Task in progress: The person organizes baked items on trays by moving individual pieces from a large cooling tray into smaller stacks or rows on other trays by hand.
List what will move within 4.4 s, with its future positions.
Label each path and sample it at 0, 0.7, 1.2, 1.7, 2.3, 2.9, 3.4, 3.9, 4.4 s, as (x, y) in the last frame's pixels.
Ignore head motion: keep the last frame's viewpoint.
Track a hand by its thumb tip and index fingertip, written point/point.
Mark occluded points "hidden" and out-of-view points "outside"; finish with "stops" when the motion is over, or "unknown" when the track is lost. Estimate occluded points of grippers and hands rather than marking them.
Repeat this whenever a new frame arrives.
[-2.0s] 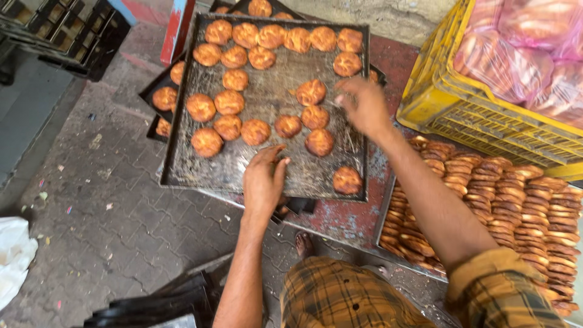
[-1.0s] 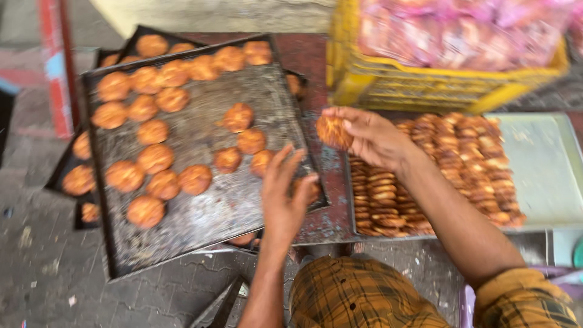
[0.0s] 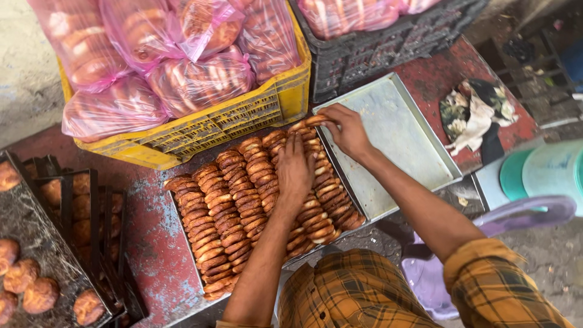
round golden bun: (312, 122) (293, 126) (289, 128) (283, 132) stops
left hand: (312, 155)/(296, 135) (313, 155)/(292, 137) (290, 144)/(279, 134) (277, 144)/(263, 125) (233, 258)/(226, 244) outside outside outside outside/(9, 325)
right hand: (325, 122)/(319, 111) (302, 125)/(294, 118) (295, 133)/(291, 128) (298, 137)/(292, 113) (334, 178)/(332, 173) (51, 266)/(41, 258) outside (31, 291)/(5, 277) (40, 303)/(39, 288)

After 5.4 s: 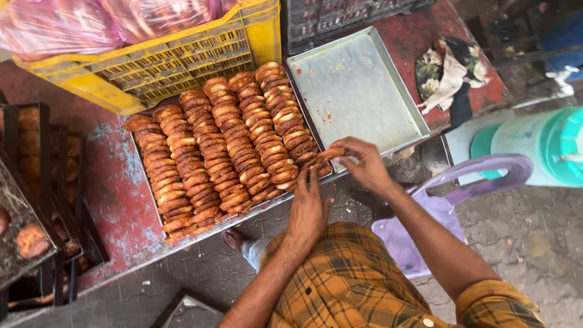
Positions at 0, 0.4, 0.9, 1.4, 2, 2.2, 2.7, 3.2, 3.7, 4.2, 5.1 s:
round golden bun: (328, 155) (306, 159) (296, 168) (296, 174) (294, 175) (295, 174) hidden hidden hidden hidden hidden
left hand: (329, 201)/(308, 171) (320, 199)/(294, 177) (319, 203)/(292, 180) (316, 200)/(300, 183) (315, 201)/(305, 189) (315, 202)/(307, 191) (249, 195)/(236, 183) (258, 195)/(255, 188) (246, 190)/(243, 178) (173, 262)/(166, 253) outside
right hand: (334, 161)/(328, 149) (316, 161)/(310, 151) (308, 167)/(298, 156) (308, 174)/(297, 162) (305, 178)/(296, 167) (306, 180)/(295, 167) (292, 176)/(287, 168) (282, 187)/(270, 180) (279, 191)/(268, 177) (244, 170)/(240, 160) outside

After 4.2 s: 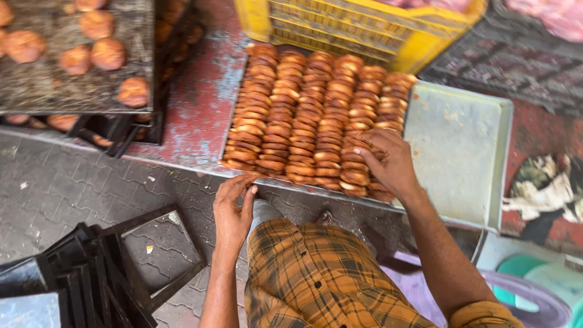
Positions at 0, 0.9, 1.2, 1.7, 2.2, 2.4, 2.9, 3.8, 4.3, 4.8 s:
round golden bun: hidden outside outside outside outside outside (322, 118) (342, 183) stops
left hand: (254, 189)/(252, 178) (59, 137)/(58, 127) (40, 119)/(37, 109) (64, 105)/(62, 98) (62, 100)/(60, 94) (53, 94)/(49, 88) (267, 160)/(270, 147) (330, 196)/(335, 171) (329, 180)/(332, 180) (330, 185)/(330, 179)
right hand: (357, 152)/(358, 141) (111, 48)/(108, 27) (92, 42)/(89, 26) outside (98, 21)/outside (96, 10)/outside (333, 133)/(332, 107) (352, 194)/(337, 179) (351, 191)/(337, 181) (347, 194)/(338, 179)

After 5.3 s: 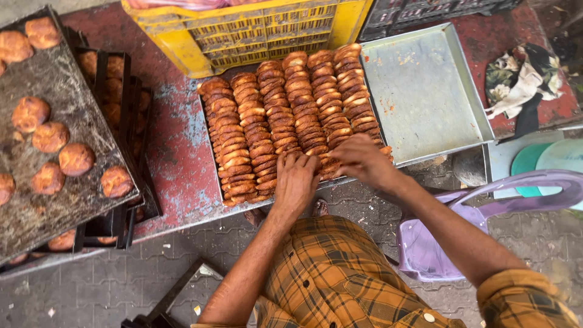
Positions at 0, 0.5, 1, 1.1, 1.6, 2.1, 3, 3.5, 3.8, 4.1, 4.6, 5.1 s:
stack of golden buns: (77, 159) (77, 159) (77, 159) (77, 159) (77, 159) (90, 155) (99, 130) (83, 143) (25, 153) (27, 155) (75, 154) (89, 149)
stack of golden buns: (48, 179) (48, 179) (48, 179) (48, 179) (48, 179) (63, 171) (47, 184) outside (5, 235) (14, 235) outside outside
left hand: (318, 177)/(315, 160) (322, 177)/(310, 160) (234, 206)/(230, 197) (233, 208)/(229, 199) (160, 235)/(151, 223) (69, 178)/(44, 163) (45, 196)/(42, 180) outside outside (10, 245)/outside outside outside
right hand: (339, 174)/(331, 158) (359, 136)/(364, 144) (344, 133)/(342, 136) (337, 158)/(332, 150) (258, 150)/(256, 149) (97, 166)/(78, 143) (109, 152)/(97, 126) (95, 163)/(75, 133) (45, 167)/(14, 146) (46, 166)/outside (92, 175)/(63, 148) (107, 174)/(68, 146)

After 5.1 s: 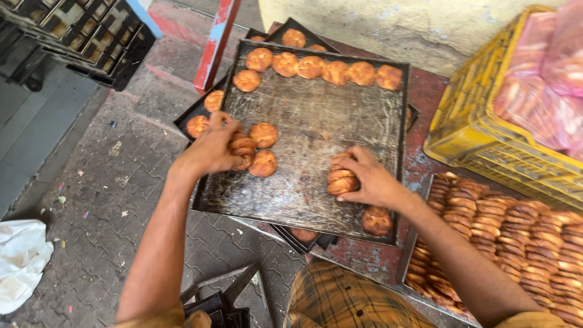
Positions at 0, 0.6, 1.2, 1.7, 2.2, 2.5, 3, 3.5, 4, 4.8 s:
stack of golden buns: (343, 175) (337, 190) (325, 176) (388, 197) (473, 226) (474, 219) (468, 220) (468, 220) (484, 217) (484, 217)
stack of golden buns: (241, 150) (325, 157) hidden hidden hidden hidden hidden hidden hidden hidden
stack of golden buns: (377, 220) (377, 220) (377, 220) (377, 220) (377, 220) (377, 220) (377, 220) (377, 220) (377, 220) (368, 193)
left hand: (240, 162)/(240, 134) (325, 177)/(322, 136) (307, 146)/(321, 143) (389, 160)/(390, 149) (491, 197)/(490, 190) (481, 191)/(481, 182) (476, 189)/(470, 180) (476, 183)/(471, 174) (443, 223)/(446, 209) (273, 172)/(257, 157)
right hand: (339, 203)/(332, 164) (333, 216)/(339, 163) (320, 213)/(333, 154) (369, 234)/(402, 176) (462, 252)/(493, 212) (460, 246)/(488, 214) (458, 244)/(495, 216) (454, 247)/(501, 216) (499, 236)/(507, 215) (368, 204)/(371, 190)

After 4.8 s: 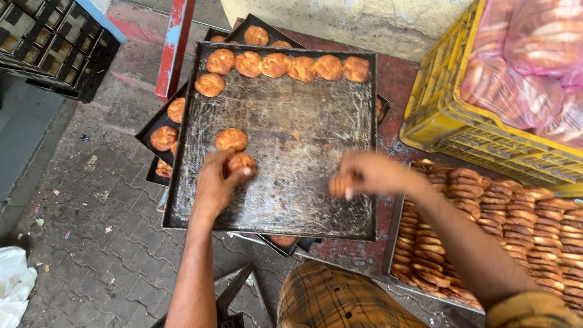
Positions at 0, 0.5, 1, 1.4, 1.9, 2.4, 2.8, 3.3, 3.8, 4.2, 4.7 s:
stack of golden buns: (343, 185) (341, 76) (356, 50) (357, 79) (309, 83) (296, 90) (302, 178) (301, 165) (330, 179) (461, 234) (429, 247)
stack of golden buns: (240, 166) (245, 140) (241, 144) (213, 82) (220, 92) (225, 94) (290, 139) hidden hidden hidden hidden
left hand: (248, 172)/(231, 159) (253, 149)/(237, 127) (247, 149)/(244, 139) (217, 88)/(205, 64) (228, 96)/(217, 70) (231, 101)/(220, 75) (288, 150)/(289, 121) (280, 127)/(298, 137) (323, 144)/(331, 148) (472, 209)/(472, 200) (433, 227)/(436, 217)
right hand: (344, 196)/(346, 182) (336, 85)/(349, 65) (347, 67)/(354, 50) (354, 95)/(357, 74) (303, 96)/(304, 78) (285, 105)/(293, 81) (301, 196)/(291, 159) (298, 195)/(303, 136) (320, 212)/(335, 152) (456, 271)/(471, 203) (432, 280)/(443, 228)

